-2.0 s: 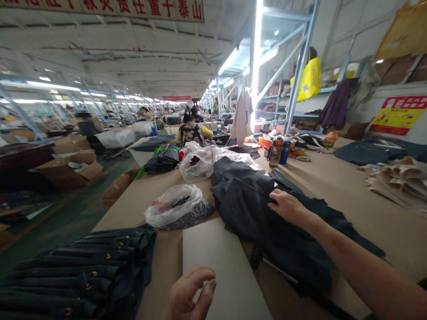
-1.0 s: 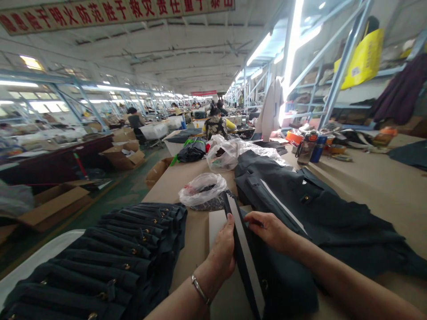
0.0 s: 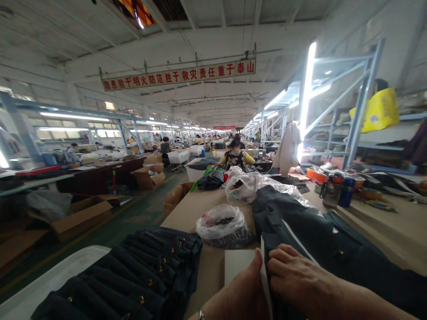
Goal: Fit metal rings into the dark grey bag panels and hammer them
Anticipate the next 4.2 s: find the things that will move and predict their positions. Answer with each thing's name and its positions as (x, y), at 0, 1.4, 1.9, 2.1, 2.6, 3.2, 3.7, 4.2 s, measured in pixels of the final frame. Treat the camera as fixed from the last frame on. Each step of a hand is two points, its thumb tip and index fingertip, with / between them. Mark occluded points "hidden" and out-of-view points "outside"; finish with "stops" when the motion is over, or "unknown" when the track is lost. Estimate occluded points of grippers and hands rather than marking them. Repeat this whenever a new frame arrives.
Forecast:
dark grey zippered bag panel: (280, 289) (235, 304) (235, 304) (235, 304) (235, 304) hidden hidden hidden
dark grey zippered bag panel: (320, 253) (341, 290) (298, 293) (291, 309) outside outside outside outside
right hand: (278, 295)/(276, 292) (308, 246)/(312, 246) (284, 266)/(281, 265) (279, 279)/(274, 284) (305, 296)/(302, 306) (291, 310)/outside (285, 297)/(290, 306) (357, 270)/(347, 258)

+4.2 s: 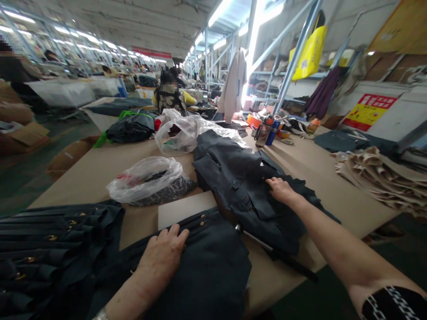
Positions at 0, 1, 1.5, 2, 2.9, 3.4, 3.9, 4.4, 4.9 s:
dark grey zippered bag panel: (270, 209) (286, 222) (288, 213) (207, 317) (185, 292) (185, 292) (185, 292) hidden hidden
dark grey zippered bag panel: hidden hidden hidden hidden (267, 195) (271, 212) outside (174, 316) (180, 287)
left hand: (179, 243)/(186, 237) (173, 246)/(186, 233) (178, 245)/(184, 236) outside (179, 264)/(195, 249) (178, 267)/(191, 251) outside (150, 260)/(144, 269) (174, 274)/(195, 256)
right hand: (268, 190)/(264, 183) (283, 199)/(276, 196) (291, 188)/(293, 189) (233, 283)/(226, 258) (224, 205)/(222, 205) (260, 186)/(258, 188) outside/(206, 319) (210, 238)/(220, 245) (214, 223)/(215, 221)

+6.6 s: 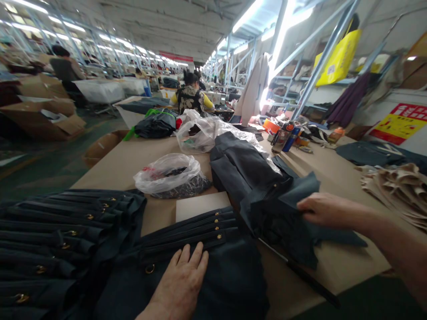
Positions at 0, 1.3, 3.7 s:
dark grey zippered bag panel: (284, 218) outside (200, 276)
left hand: (186, 278)/(208, 255) outside (198, 282)/(208, 262)

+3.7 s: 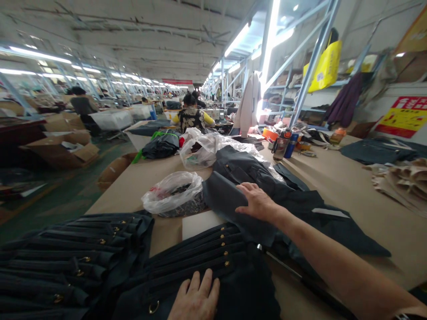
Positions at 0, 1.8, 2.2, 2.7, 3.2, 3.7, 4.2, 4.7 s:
dark grey zippered bag panel: hidden hidden hidden (296, 214) (304, 208) (313, 218) (316, 219) (280, 316)
left hand: (208, 304)/(218, 281) (202, 304)/(220, 281) (202, 303)/(220, 281) (203, 305)/(220, 281) (203, 305)/(220, 281) (204, 302)/(220, 283) (206, 301)/(219, 282) outside/(251, 300)
right hand: (236, 212)/(234, 193) (250, 207)/(254, 190) (256, 209)/(263, 191) (257, 222)/(255, 211) (327, 198)/(322, 191) (306, 203)/(298, 200) (299, 194)/(295, 197) unknown

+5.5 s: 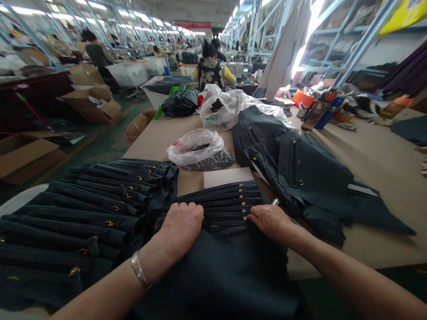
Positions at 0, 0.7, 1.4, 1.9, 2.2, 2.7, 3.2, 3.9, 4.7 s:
dark grey zippered bag panel: (223, 267) (223, 253) (223, 253) hidden hidden hidden hidden hidden hidden
dark grey zippered bag panel: (314, 178) (316, 183) (323, 187) hidden (221, 289) (219, 266) (220, 241) (218, 207) (217, 213)
dark grey zippered bag panel: hidden hidden hidden hidden hidden hidden (308, 179) (311, 191) (317, 196)
left hand: (201, 217)/(200, 219) (224, 246)/(235, 233) (226, 235)/(233, 228) (231, 282)/(222, 278) (190, 231)/(183, 240) (224, 245)/(233, 238) (233, 277)/(236, 244) (227, 203)/(227, 206) (229, 217)/(228, 195)
right hand: (248, 216)/(254, 220) (294, 170)/(289, 173) (314, 150)/(310, 154) (294, 282)/(268, 249) (258, 240)/(262, 246) (251, 216)/(257, 218) (218, 188)/(228, 186) (300, 176)/(284, 174) (298, 184)/(291, 183)

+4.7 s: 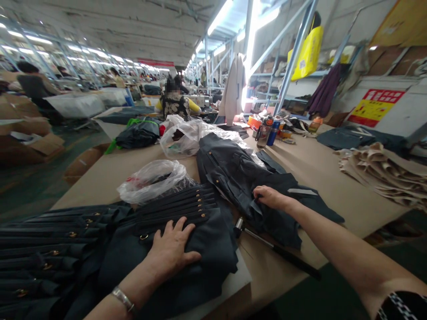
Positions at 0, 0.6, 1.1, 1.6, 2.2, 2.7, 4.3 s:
dark grey zippered bag panel: (274, 209) (282, 218) (278, 216) hidden (162, 288) (181, 257) (181, 257)
dark grey zippered bag panel: hidden hidden hidden hidden hidden (259, 194) (326, 182)
left hand: (195, 254)/(193, 227) (192, 242)/(194, 229) (193, 236)/(192, 227) (172, 292)/(181, 280) (169, 232)/(165, 238) (183, 242)/(195, 236) (197, 223)/(208, 226)
right hand: (259, 199)/(254, 199) (271, 199)/(265, 201) (271, 187)/(269, 190) (217, 269)/(215, 259) (210, 217)/(214, 223) (226, 205)/(223, 202) (325, 162)/(329, 161)

